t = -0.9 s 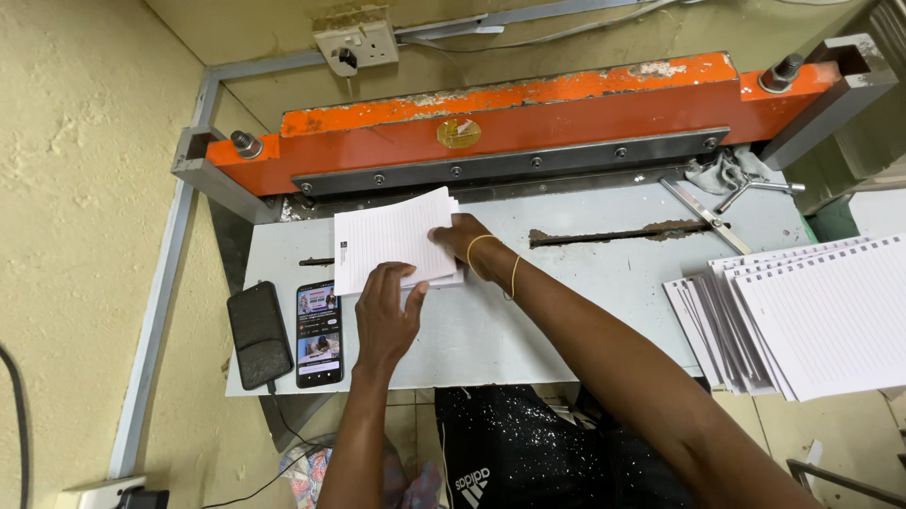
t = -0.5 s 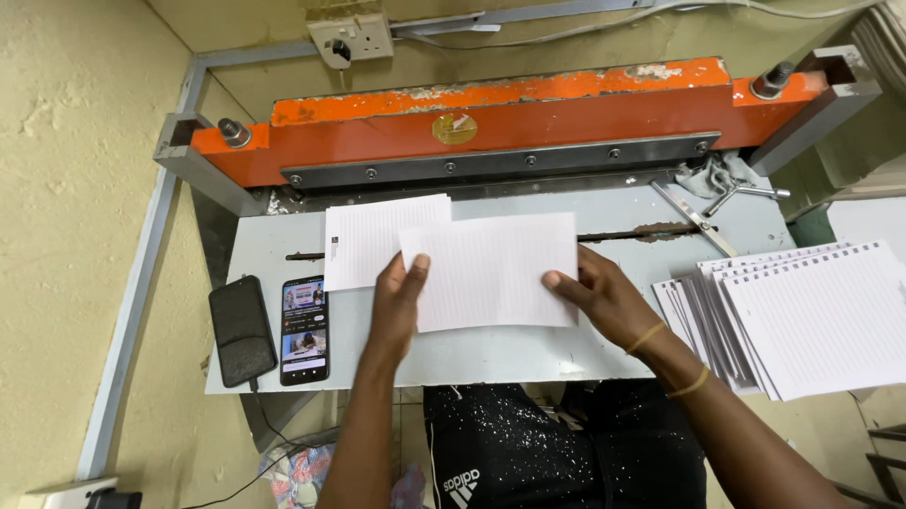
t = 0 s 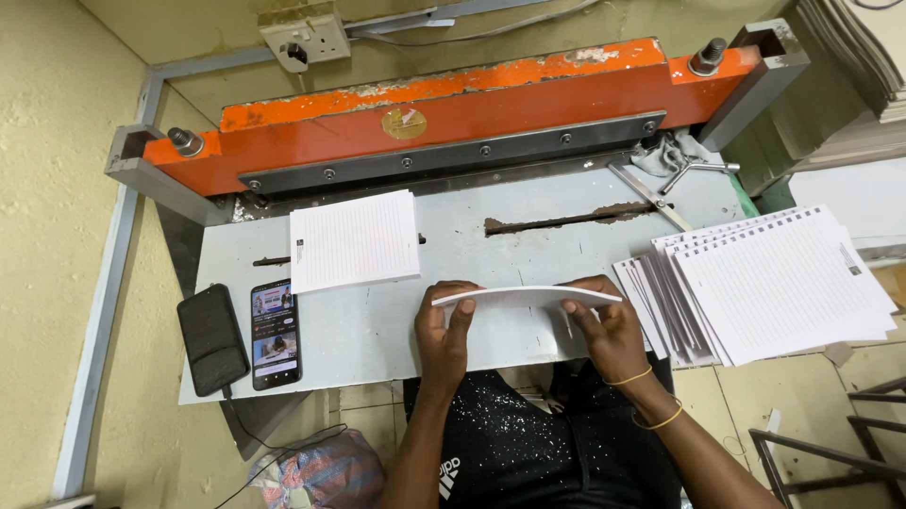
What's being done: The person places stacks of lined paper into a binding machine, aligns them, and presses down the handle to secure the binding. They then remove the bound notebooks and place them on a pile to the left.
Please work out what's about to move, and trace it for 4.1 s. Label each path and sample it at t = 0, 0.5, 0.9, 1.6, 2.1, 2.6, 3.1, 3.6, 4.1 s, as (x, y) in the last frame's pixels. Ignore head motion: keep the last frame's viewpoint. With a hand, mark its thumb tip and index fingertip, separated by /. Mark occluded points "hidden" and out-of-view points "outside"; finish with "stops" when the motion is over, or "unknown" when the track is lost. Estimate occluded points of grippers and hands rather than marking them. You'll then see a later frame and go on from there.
batch of lined paper: (527, 297) (526, 269) (549, 206) (550, 189) (549, 190) (549, 189) (818, 255) (766, 285) (766, 285)
batch of lined paper: (354, 242) (354, 242) (354, 242) (354, 242) (354, 242) (354, 242) (354, 242) (354, 239) (381, 243)
left hand: (468, 296)/(472, 296) (487, 262)/(476, 266) (502, 216)/(497, 221) (498, 211)/(488, 199) (499, 212)/(487, 196) (497, 213)/(486, 198) (388, 282)/(388, 279) (358, 272)/(379, 261) (296, 281)/(270, 269)
right hand: (566, 304)/(569, 295) (583, 303)/(579, 292) (584, 230)/(576, 237) (584, 209)/(583, 213) (585, 209)/(585, 212) (585, 207)/(583, 213) (827, 343)/(790, 294) (568, 299)/(552, 288) (423, 239)/(428, 223)

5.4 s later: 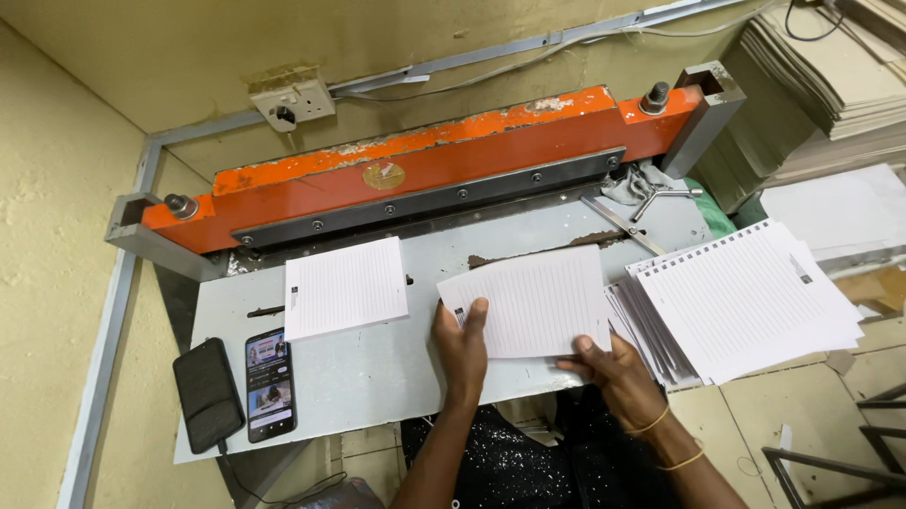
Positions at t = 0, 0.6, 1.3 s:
batch of lined paper: (527, 303) (530, 226) (529, 219)
left hand: (482, 297)/(475, 302) (477, 255)/(465, 247) (480, 245)/(470, 228)
right hand: (580, 339)/(579, 344) (554, 247)/(553, 250) (557, 238)/(558, 241)

